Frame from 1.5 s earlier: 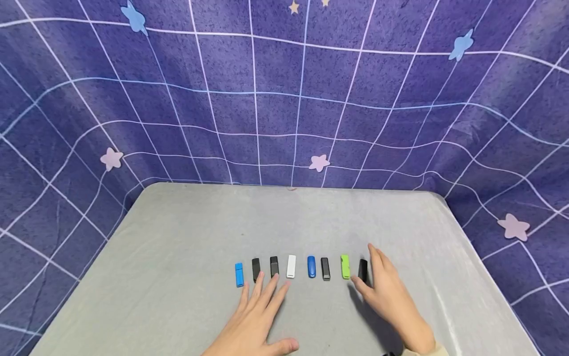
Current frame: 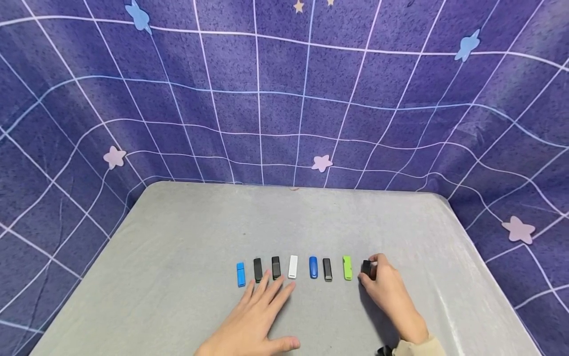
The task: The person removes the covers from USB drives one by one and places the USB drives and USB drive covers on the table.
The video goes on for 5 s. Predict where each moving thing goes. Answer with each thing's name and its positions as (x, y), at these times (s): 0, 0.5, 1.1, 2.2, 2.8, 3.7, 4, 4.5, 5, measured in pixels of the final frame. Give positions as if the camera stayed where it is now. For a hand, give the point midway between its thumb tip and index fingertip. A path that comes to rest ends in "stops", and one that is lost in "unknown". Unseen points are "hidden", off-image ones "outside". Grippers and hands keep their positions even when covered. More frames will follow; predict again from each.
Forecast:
black USB drive: (371, 272) (367, 260) (343, 264) (311, 286) (312, 293) (315, 298) stops
black USB drive cover: (367, 263) (365, 251) (330, 261) (299, 288) (300, 293) (301, 297) stops
left hand: (290, 307) (286, 292) (297, 286) (295, 292) (291, 303) (294, 308) (292, 309) (294, 309) (289, 310)
right hand: (360, 268) (359, 259) (333, 266) (299, 287) (294, 294) (297, 304) (301, 309) stops

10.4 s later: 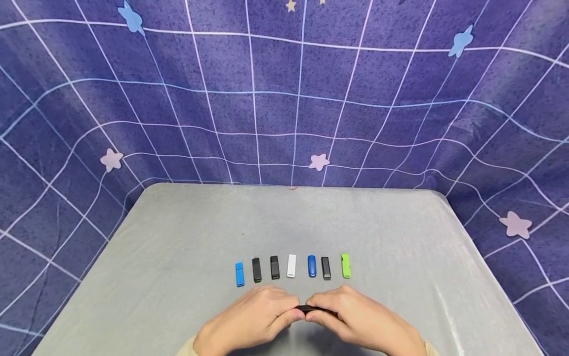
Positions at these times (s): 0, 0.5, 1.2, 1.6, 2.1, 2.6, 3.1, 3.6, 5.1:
black USB drive: (317, 310) (340, 289) (369, 262) (360, 263) (356, 252) (353, 251) (358, 239) (364, 224) (363, 212)
black USB drive cover: (300, 308) (278, 295) (251, 280) (259, 275) (273, 272) (283, 263) (290, 242) (304, 225) (333, 210)
left hand: (287, 319) (237, 291) (252, 281) (260, 277) (270, 272) (279, 264) (286, 242) (300, 227) (329, 210)

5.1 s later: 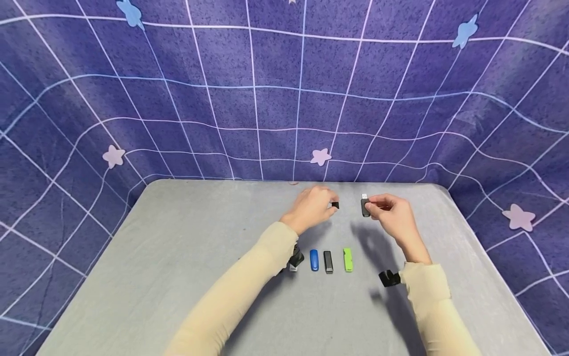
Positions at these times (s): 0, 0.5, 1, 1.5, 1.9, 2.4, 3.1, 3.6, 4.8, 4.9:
black USB drive: (365, 207) (365, 211) (364, 223) (359, 227) stops
black USB drive cover: (335, 205) (341, 209) (344, 217) (347, 218) stops
left hand: (330, 205) (337, 209) (337, 219) (341, 220) (342, 220) (344, 220) (345, 221) (344, 219) (309, 230) (304, 234)
right hand: (360, 203) (361, 208) (360, 219) (356, 224) (355, 225) (356, 225) (356, 225) (357, 225) (365, 239) (362, 242)

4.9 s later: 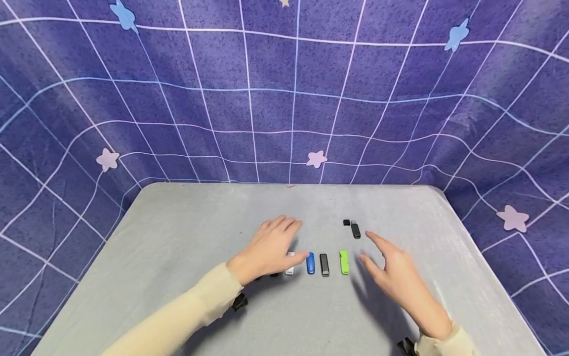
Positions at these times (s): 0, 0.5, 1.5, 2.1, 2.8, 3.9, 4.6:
green USB drive: (344, 265) (344, 265) (344, 265) (344, 262) (347, 255) (322, 265) (312, 276)
green USB drive cover: (343, 253) (343, 253) hidden (342, 253) (339, 246) (314, 259) (304, 275)
left hand: (299, 237) (279, 253) (245, 270) (245, 265) (274, 258) (305, 260) (298, 285)
right hand: (357, 244) (336, 261) (330, 255) (335, 257) (337, 252) (316, 264) (303, 277)

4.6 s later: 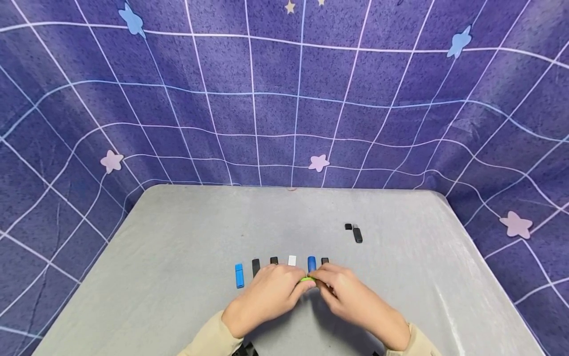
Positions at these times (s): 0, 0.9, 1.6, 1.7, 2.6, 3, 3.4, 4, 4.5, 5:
green USB drive: (314, 280) (320, 288) (321, 289) (320, 289) (337, 262) (338, 258) (344, 253) (347, 243) (345, 226) (344, 221)
green USB drive cover: (306, 279) (313, 284) (311, 285) (311, 285) (283, 263) (284, 259) (288, 251) (304, 242) (313, 232) (318, 224)
left hand: (300, 288) (304, 295) (308, 292) (308, 292) (281, 265) (282, 259) (285, 251) (300, 241) (309, 231) (314, 224)
right hand: (305, 280) (304, 296) (305, 297) (306, 297) (324, 261) (328, 259) (333, 255) (339, 245) (339, 230) (340, 221)

